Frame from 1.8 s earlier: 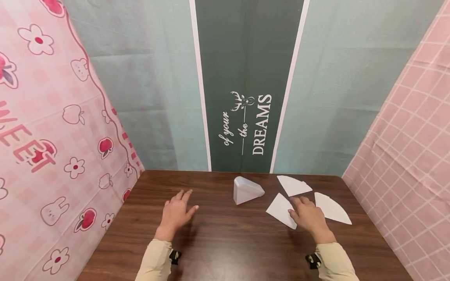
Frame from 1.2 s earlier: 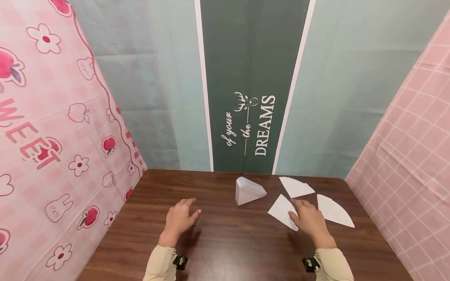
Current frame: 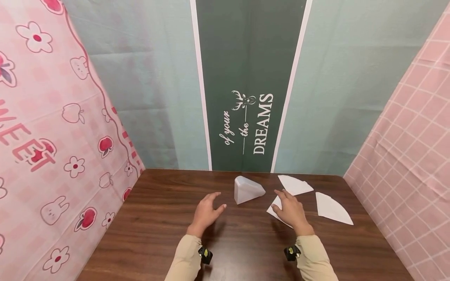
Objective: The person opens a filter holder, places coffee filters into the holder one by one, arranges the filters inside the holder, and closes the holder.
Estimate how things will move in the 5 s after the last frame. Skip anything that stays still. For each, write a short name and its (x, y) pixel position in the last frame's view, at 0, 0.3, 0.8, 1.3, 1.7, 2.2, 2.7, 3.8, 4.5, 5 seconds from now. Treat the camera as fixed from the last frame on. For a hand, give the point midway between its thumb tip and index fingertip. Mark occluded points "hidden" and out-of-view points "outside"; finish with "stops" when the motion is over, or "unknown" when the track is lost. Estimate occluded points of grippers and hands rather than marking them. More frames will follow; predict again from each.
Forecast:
translucent plastic filter holder: (247, 189) (247, 189) (247, 189) (247, 189) (247, 189) (247, 190) (247, 190) (246, 188) (243, 198) (241, 204)
left hand: (227, 201) (231, 198) (235, 195) (238, 192) (241, 191) (244, 190) (244, 192) (243, 190) (240, 200) (237, 206)
right hand: (280, 199) (277, 199) (271, 200) (267, 196) (266, 194) (263, 191) (262, 190) (265, 187) (262, 197) (256, 203)

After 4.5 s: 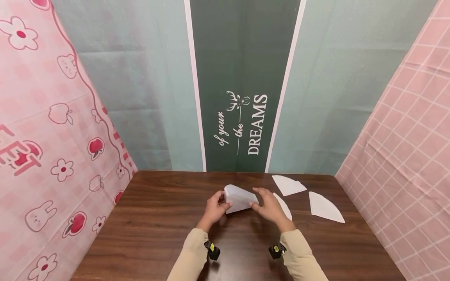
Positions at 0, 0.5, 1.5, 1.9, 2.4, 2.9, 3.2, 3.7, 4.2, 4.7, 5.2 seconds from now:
translucent plastic filter holder: (238, 199) (236, 205) (226, 215) (220, 217) (216, 219) (216, 218) (215, 218) (215, 218) (215, 218) (216, 218) (219, 218)
left hand: (235, 201) (232, 207) (222, 219) (217, 220) (212, 222) stops
right hand: (257, 198) (251, 204) (237, 215) (230, 217) (228, 219) (226, 217) (223, 217) (223, 220) (224, 219) (230, 217) (237, 215)

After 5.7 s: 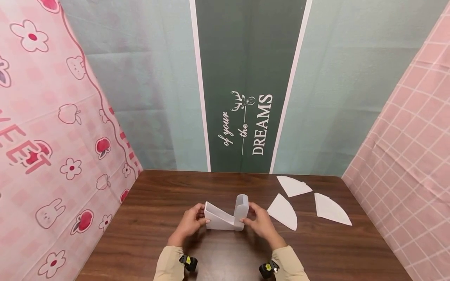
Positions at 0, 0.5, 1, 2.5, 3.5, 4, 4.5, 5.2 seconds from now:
right hand: (247, 216) (252, 218) (257, 221) (286, 213) (294, 213) (294, 213) (299, 212) (300, 208)

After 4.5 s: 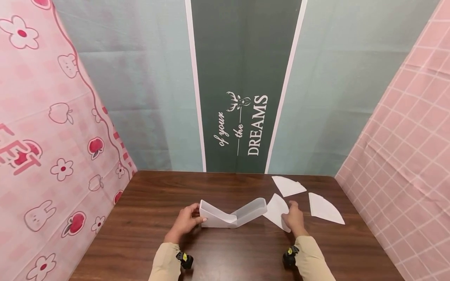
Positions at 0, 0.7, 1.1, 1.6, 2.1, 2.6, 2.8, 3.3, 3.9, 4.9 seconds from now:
white paper coffee filter: (277, 212) (278, 207) (279, 196) (280, 194) (276, 189) (268, 187) (264, 187) (254, 185) (243, 188) (229, 201)
right hand: (294, 212) (294, 208) (297, 199) (298, 197) (294, 192) (285, 190) (281, 189) (271, 187) (259, 190) (243, 200)

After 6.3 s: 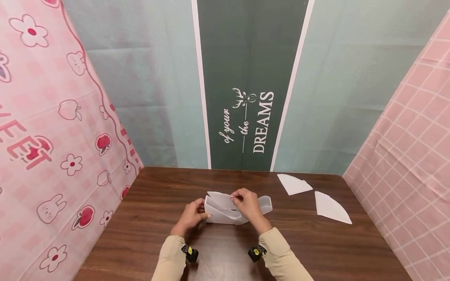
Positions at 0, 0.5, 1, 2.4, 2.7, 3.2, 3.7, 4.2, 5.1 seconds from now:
left hand: (213, 213) (214, 212) (214, 211) (214, 207) (212, 198) stops
right hand: (236, 200) (234, 202) (234, 204) (234, 205) (232, 203) (233, 205) (247, 195) (261, 185) (289, 182)

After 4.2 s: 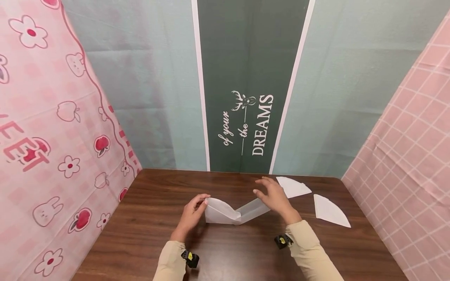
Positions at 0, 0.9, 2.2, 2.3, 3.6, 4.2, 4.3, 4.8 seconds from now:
white paper coffee filter: (293, 187) (290, 184) (291, 188) (290, 188) (292, 197) stops
right hand: (260, 188) (288, 185) (300, 202) (301, 202) (312, 203) (313, 204) stops

